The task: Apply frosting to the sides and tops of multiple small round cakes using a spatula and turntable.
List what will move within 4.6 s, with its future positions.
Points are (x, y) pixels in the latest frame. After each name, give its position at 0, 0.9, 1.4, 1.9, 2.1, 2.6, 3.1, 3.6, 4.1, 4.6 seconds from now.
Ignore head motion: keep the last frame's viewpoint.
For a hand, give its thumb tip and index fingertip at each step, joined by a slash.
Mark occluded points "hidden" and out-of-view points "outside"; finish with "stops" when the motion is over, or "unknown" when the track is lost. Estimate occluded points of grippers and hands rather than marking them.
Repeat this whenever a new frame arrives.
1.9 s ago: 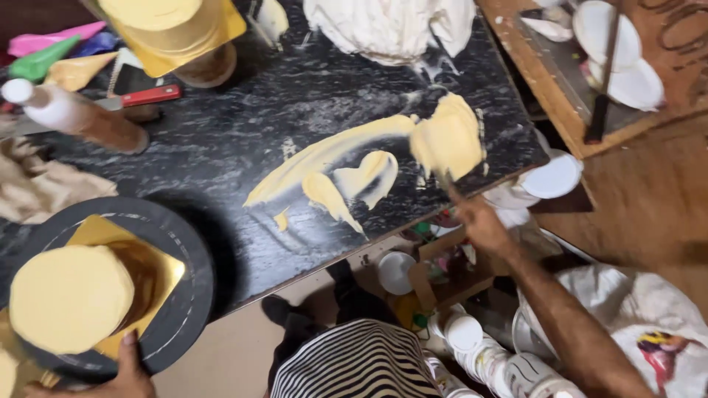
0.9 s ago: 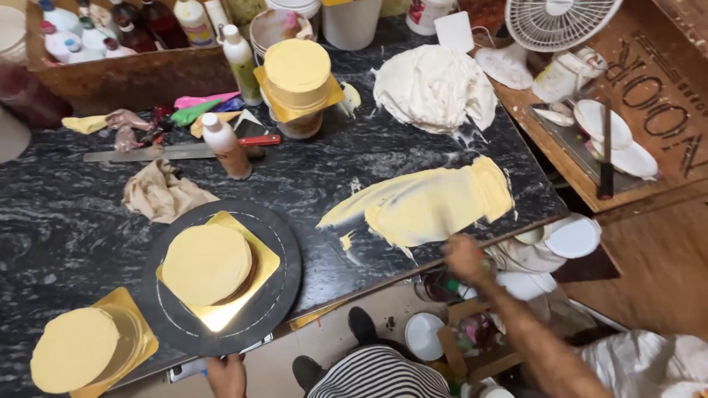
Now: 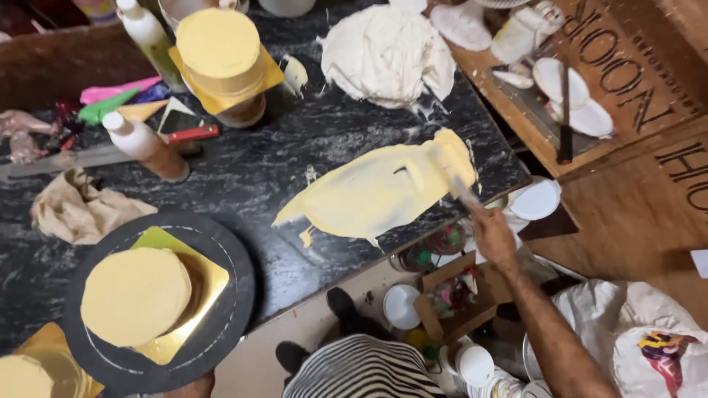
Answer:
blue-handled icing spatula: (462, 192) (355, 280) (339, 262) (408, 236) (425, 222) (383, 253) (140, 281) (120, 316) (125, 322) (263, 278)
black cake turntable: (160, 303) (173, 297) (162, 314) (172, 302) (149, 314) (187, 271) (146, 313) (134, 311) (123, 315) (142, 319)
yellow frosted cake on gold board: (142, 296) (164, 285) (151, 301) (155, 298) (128, 316) (189, 255) (160, 301) (139, 303) (128, 309) (151, 311)
left hand: (217, 347)/(196, 340) (226, 381)/(208, 360) (164, 383)/(153, 370) (194, 364)/(181, 355) (192, 369)/(177, 362) (148, 378)/(163, 354) (186, 354)/(185, 342) (162, 340)/(158, 338) (144, 340)/(138, 338) (107, 339)/(110, 329)
right hand: (472, 225)/(463, 207) (369, 296)/(367, 274) (352, 303)/(345, 275) (430, 270)/(420, 250) (451, 247)/(440, 230) (409, 269)/(395, 252) (157, 280)/(129, 268) (108, 313)/(112, 313) (113, 317)/(112, 318) unknown

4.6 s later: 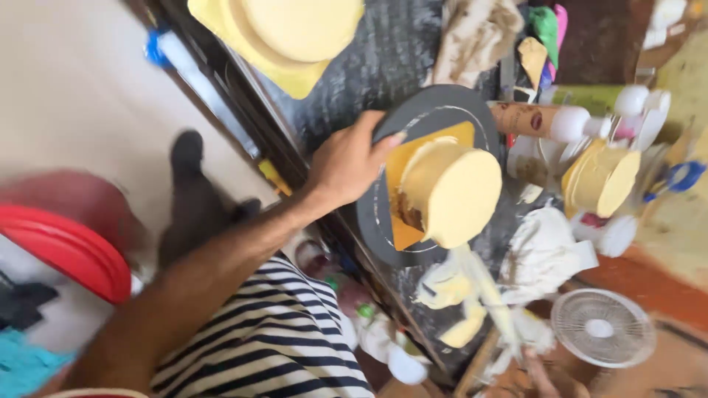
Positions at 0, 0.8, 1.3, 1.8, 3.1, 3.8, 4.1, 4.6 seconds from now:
blue-handled icing spatula: (456, 262) (434, 299) (435, 295) (552, 303) (459, 244) (486, 320) (463, 338) (472, 334)
black cake turntable: (429, 177) (271, 57) (293, 59) (409, 174) (447, 190) (313, 139) (288, 89) (297, 80)
yellow frosted cake on gold board: (451, 195) (265, 53) (291, 52) (431, 180) (478, 200) (323, 133) (290, 75) (305, 61)
left hand: (398, 139)/(386, 121) (333, 164)/(324, 145) (345, 190)/(339, 165) (379, 223)/(365, 201) (408, 162)/(394, 150) (330, 195)/(317, 180) (346, 192)/(334, 188) (355, 188)/(338, 179)

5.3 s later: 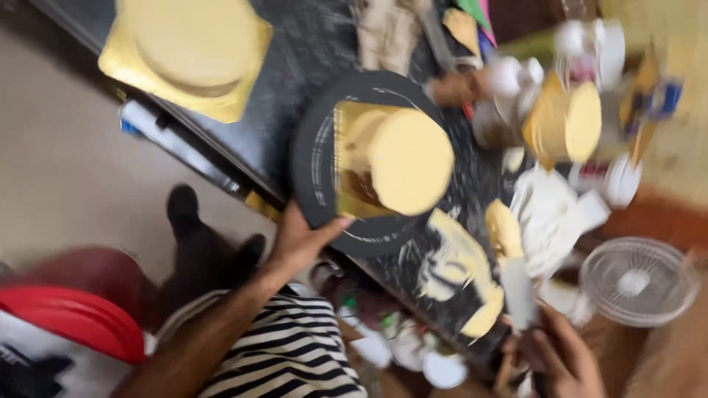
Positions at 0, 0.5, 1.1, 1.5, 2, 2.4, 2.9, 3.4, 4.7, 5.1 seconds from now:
blue-handled icing spatula: (518, 293) (448, 161) (454, 179) (456, 286) (414, 298) (447, 332) (483, 331) (426, 341) (497, 355) (528, 262)
black cake turntable: (376, 164) (424, 186) (434, 187) (417, 194) (311, 141) (311, 141) (311, 141) (312, 170) (347, 179) (415, 207)
yellow frosted cake on gold board: (400, 160) (462, 192) (473, 191) (449, 199) (326, 131) (326, 131) (326, 131) (329, 168) (372, 181) (447, 221)
left hand: (345, 215)/(337, 191) (364, 212)/(345, 194) (370, 207)/(349, 189) (363, 180)/(344, 152) outside unknown
right hand: (531, 332)/(527, 304) (509, 197)/(470, 168) (519, 198)/(473, 177) (528, 319)/(490, 288) (412, 346)/(418, 325) (425, 357)/(430, 350) (471, 342)/(480, 338) (429, 361)/(429, 342) (502, 391)/(495, 368) (584, 308)/(571, 271)

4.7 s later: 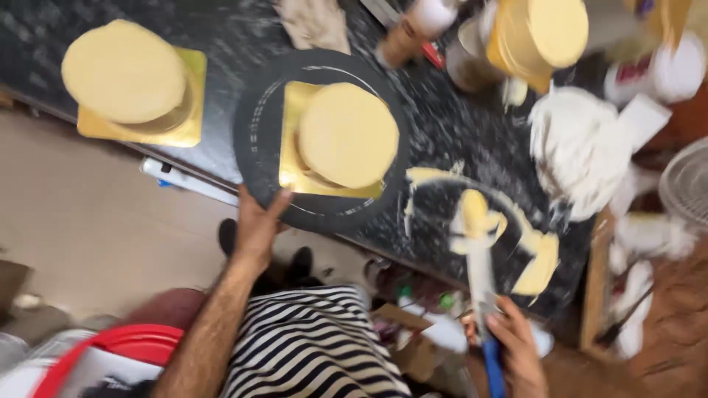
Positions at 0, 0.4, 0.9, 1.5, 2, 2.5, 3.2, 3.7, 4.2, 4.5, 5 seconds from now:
blue-handled icing spatula: (481, 282) (458, 157) (352, 144) (353, 123) (363, 182) (376, 171) (517, 203) (419, 232) (406, 232) (409, 222) (403, 210)
black cake turntable: (321, 140) (389, 151) (414, 149) (416, 153) (419, 163) (422, 149) (360, 136) (281, 107) (296, 120) (300, 124) (297, 129)
yellow frosted cake on gold board: (344, 136) (421, 156) (444, 153) (448, 154) (446, 168) (451, 157) (373, 135) (276, 97) (302, 110) (299, 117) (300, 120)
left hand: (286, 191)/(266, 173) (295, 183)/(279, 169) (310, 182)/(298, 173) (314, 183)/(297, 178) (309, 170)/(293, 167) (302, 156)/(286, 148) (305, 161)/(297, 157) (289, 92)/(259, 87) (354, 260)/(351, 241) (301, 215)/(299, 198) (326, 234)/(319, 198)
right hand: (488, 318)/(482, 297) (517, 189)/(500, 151) (400, 154)/(361, 138) (408, 125)/(360, 117) (418, 188)/(377, 174) (442, 179)/(387, 164) (508, 274)/(517, 239) (422, 273)/(432, 243) (409, 266)/(417, 235) (408, 268)/(424, 236) (396, 276)/(417, 232)

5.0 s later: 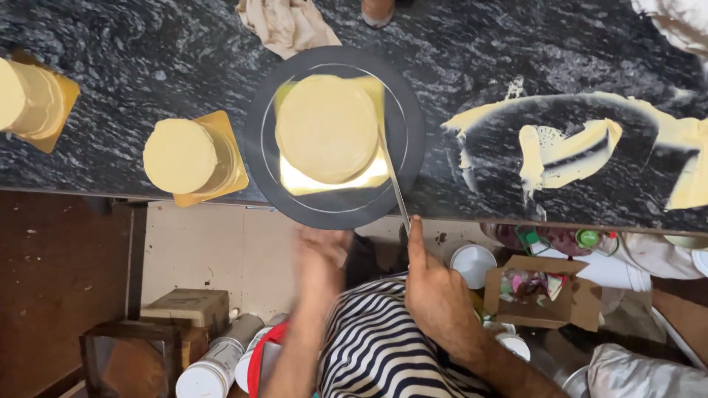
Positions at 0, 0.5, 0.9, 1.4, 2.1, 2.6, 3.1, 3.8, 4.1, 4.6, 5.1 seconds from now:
blue-handled icing spatula: (399, 199) (399, 194) (598, 195) (455, 203) (471, 164) (617, 192) (533, 210) (388, 159) (384, 156) (339, 182) (354, 168)
black cake turntable: (334, 138) (334, 138) (320, 144) (315, 144) (319, 132) (329, 119) (318, 131) (309, 139) (308, 142) (309, 134) (312, 135)
yellow frosted cake on gold board: (329, 130) (330, 134) (308, 132) (298, 133) (303, 122) (311, 107) (316, 119) (310, 127) (308, 130) (311, 124) (317, 126)
left hand: (342, 247)/(327, 214) (350, 254)/(342, 221) (340, 225)/(333, 209) (335, 216)/(320, 196) (332, 213)/(315, 198) (318, 202)/(302, 193) (316, 214)/(301, 195) (266, 216)/(256, 195) (249, 215)/(250, 192) (303, 236)/(297, 211) (293, 231)/(279, 202)
right hand: (417, 272)/(424, 217) (412, 276)/(422, 220) (573, 257)/(598, 234) (471, 248)/(481, 228) (501, 209)/(506, 179) (570, 253)/(594, 229) (522, 251)/(515, 247) (414, 228)/(414, 188) (410, 215)/(407, 183) (378, 229)/(369, 198) (388, 226)/(380, 195)

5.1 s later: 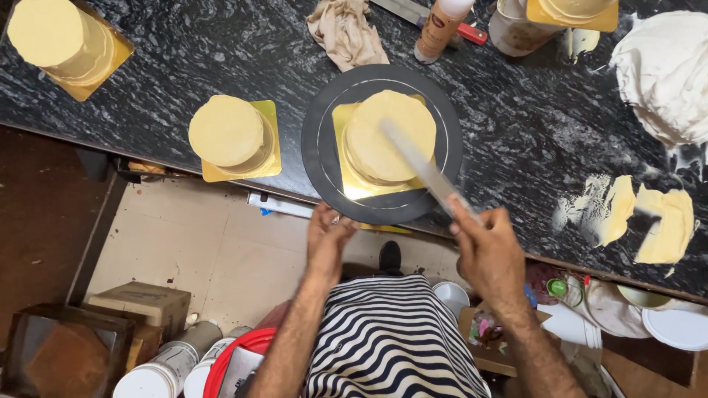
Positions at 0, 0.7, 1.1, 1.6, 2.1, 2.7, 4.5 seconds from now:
blue-handled icing spatula: (429, 175) (433, 179) (448, 172) (425, 184) (427, 182) (419, 181) (554, 110)
black cake turntable: (382, 145) (384, 146) (382, 147) (380, 139) (381, 138) (386, 138) (373, 127)
yellow frosted cake on gold board: (388, 138) (391, 135) (388, 134) (390, 133) (388, 129) (397, 129) (364, 139)
brown bottle with white cap: (440, 28) (440, 28) (440, 28) (440, 28) (440, 28) (440, 28) (425, 5)
left hand: (349, 228)/(336, 202) (309, 176)/(309, 165) (316, 160)/(309, 154) (338, 210)/(326, 183) (352, 219)/(340, 192) (375, 249)/(371, 214) unknown
right hand: (454, 230)/(450, 201) (452, 237)/(452, 207) (464, 229)/(464, 199) (450, 242)/(445, 207) (446, 241)/(443, 207) (434, 240)/(435, 206) (419, 14)/outside

